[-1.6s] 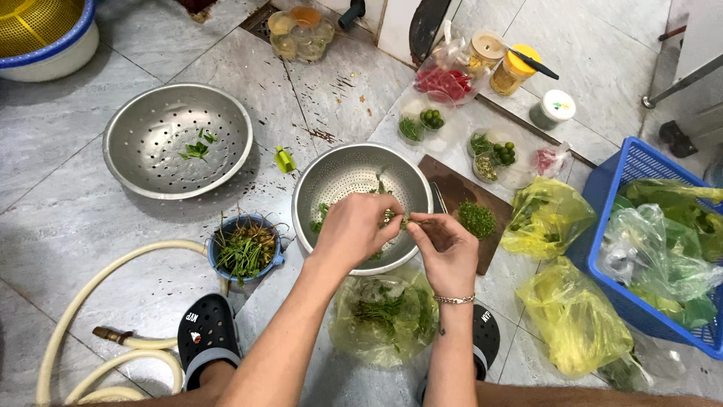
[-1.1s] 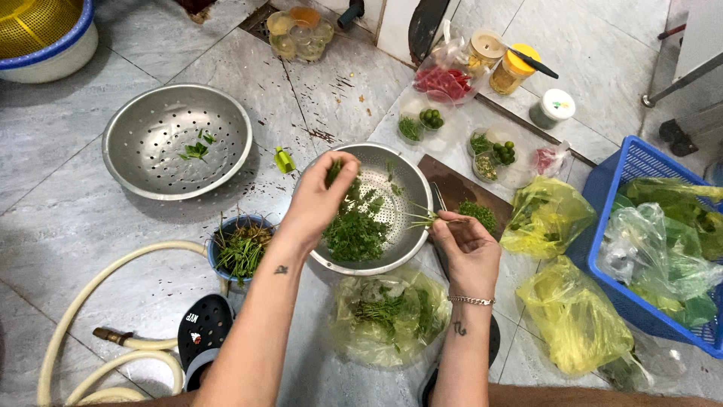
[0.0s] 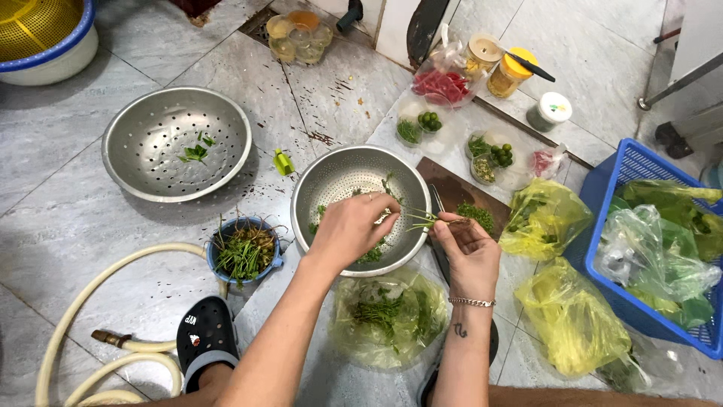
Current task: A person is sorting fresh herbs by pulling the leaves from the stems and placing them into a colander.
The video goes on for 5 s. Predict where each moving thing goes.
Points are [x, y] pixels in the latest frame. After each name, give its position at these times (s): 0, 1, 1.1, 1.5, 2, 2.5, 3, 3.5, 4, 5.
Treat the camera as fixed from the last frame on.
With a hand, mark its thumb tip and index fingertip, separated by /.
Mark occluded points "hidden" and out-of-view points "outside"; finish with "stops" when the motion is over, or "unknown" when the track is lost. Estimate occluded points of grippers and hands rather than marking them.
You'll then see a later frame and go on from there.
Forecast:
green herb sprig: [425, 220] [433, 219] [434, 220] [427, 223] [415, 223] [428, 223] [425, 221] [331, 215] [251, 249] hidden
left hand: [394, 218]/[396, 216] [401, 207]/[399, 193] [406, 213]/[406, 204] [406, 211]/[411, 210] [399, 209]/[398, 202] [371, 209]/[374, 207] [328, 192]/[333, 199] [326, 262]/[335, 269] [340, 293]/[347, 289] [349, 297]/[350, 289]
right hand: [434, 224]/[441, 214] [452, 226]/[450, 218] [448, 226]/[447, 218] [442, 228]/[441, 219] [421, 229]/[426, 218] [438, 227]/[443, 218] [435, 224]/[441, 216] [324, 220]/[333, 216] [250, 253]/[260, 237] [393, 301]/[390, 280]

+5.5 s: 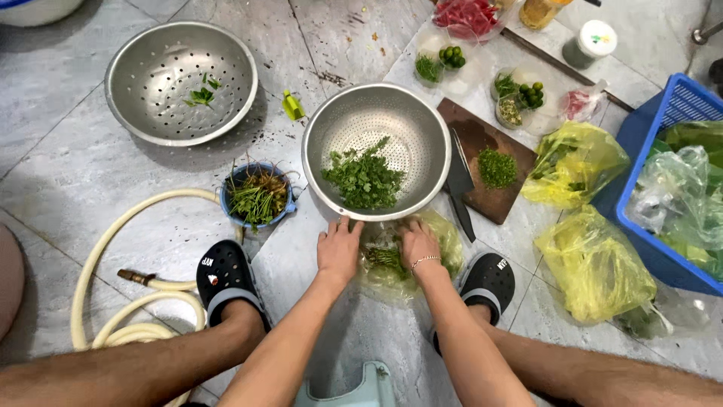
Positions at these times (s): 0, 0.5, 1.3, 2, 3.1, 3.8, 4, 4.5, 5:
left hand: [349, 257]/[361, 223] [356, 245]/[364, 227] [407, 184]/[406, 184] [374, 171]/[371, 168] [380, 253]/[379, 254] [389, 184]/[392, 190] [392, 181]/[395, 186] [373, 187]/[367, 173] [380, 200]/[383, 193]
right hand: [396, 244]/[396, 233] [391, 240]/[397, 241] [435, 191]/[419, 202] [428, 206]/[425, 213] [403, 242]/[404, 238] [423, 189]/[418, 192] [435, 186]/[429, 193] [422, 233]/[423, 227] [420, 238]/[422, 237]

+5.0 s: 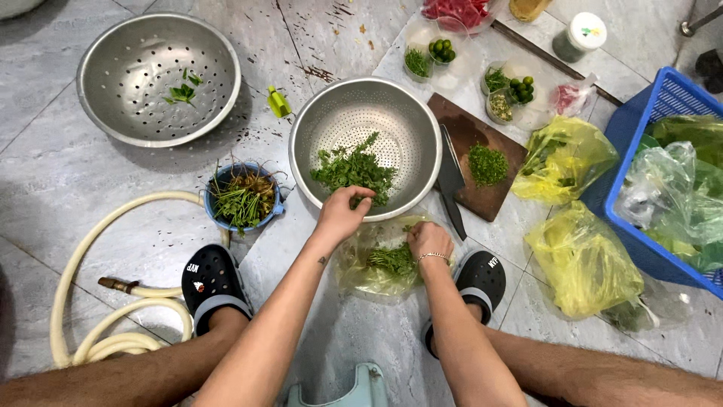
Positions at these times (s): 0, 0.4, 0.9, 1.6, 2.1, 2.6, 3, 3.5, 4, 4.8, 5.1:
thin herb sprig with root: hidden hidden hidden hidden hidden [406, 226] [399, 194] [396, 189] [393, 195] [394, 191] [409, 185]
left hand: [369, 201]/[372, 194] [371, 203]/[373, 196] [358, 200]/[364, 195] [347, 249]/[347, 250] [346, 253]/[348, 252] [349, 218]/[353, 218] [356, 175]/[362, 178] [375, 176]/[376, 178] [389, 199]/[389, 201] [384, 190]/[387, 187] [361, 157]/[368, 156]
right hand: [410, 237]/[412, 236] [408, 237]/[409, 236] [408, 221]/[408, 216] [389, 241]/[390, 245] [372, 255]/[373, 251] [401, 210]/[403, 201] [408, 180]/[414, 173] [403, 177]/[410, 170] [406, 184]/[409, 179] [405, 187]/[407, 183] [415, 181]/[419, 175]

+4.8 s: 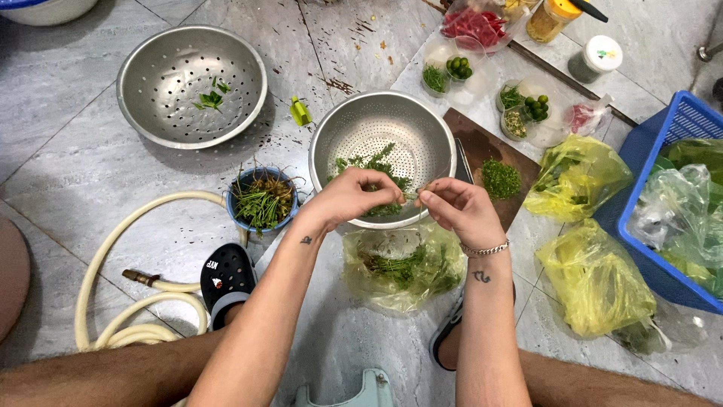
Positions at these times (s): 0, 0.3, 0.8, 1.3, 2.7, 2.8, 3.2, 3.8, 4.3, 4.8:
thin herb sprig with root: [412, 199] [427, 194] [419, 194] [420, 198] [456, 173] [456, 172] [465, 171] [370, 176] hidden hidden
left hand: [404, 197]/[406, 194] [383, 165]/[389, 164] [414, 189]/[418, 198] [420, 204]/[419, 201] [384, 175]/[396, 176] [383, 174]/[398, 174] [368, 163]/[375, 167] [363, 229]/[370, 236] [400, 259]/[408, 261] [370, 273]/[370, 270]
right hand: [423, 195]/[426, 191] [433, 190]/[437, 184] [426, 193]/[428, 187] [426, 193]/[427, 187] [454, 177]/[448, 170] [456, 177]/[451, 170] [460, 176]/[456, 170] [365, 175]/[373, 171] [329, 159]/[337, 151] outside

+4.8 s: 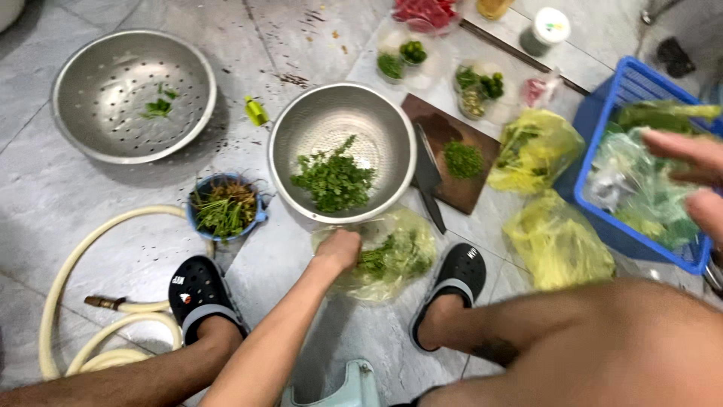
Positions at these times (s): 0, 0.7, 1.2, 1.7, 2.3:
bunch of fresh herbs: [381, 258] [384, 257] [387, 256] [391, 257] [366, 247]
left hand: [347, 259]/[347, 256] [352, 267]/[353, 259] [356, 274]/[355, 253] [362, 271]/[359, 256] [355, 273]/[347, 239]
right hand: [688, 193]/[653, 139] [498, 313]/[498, 293] [461, 238]/[460, 218] [654, 314]/[606, 258] [394, 277]/[398, 272]

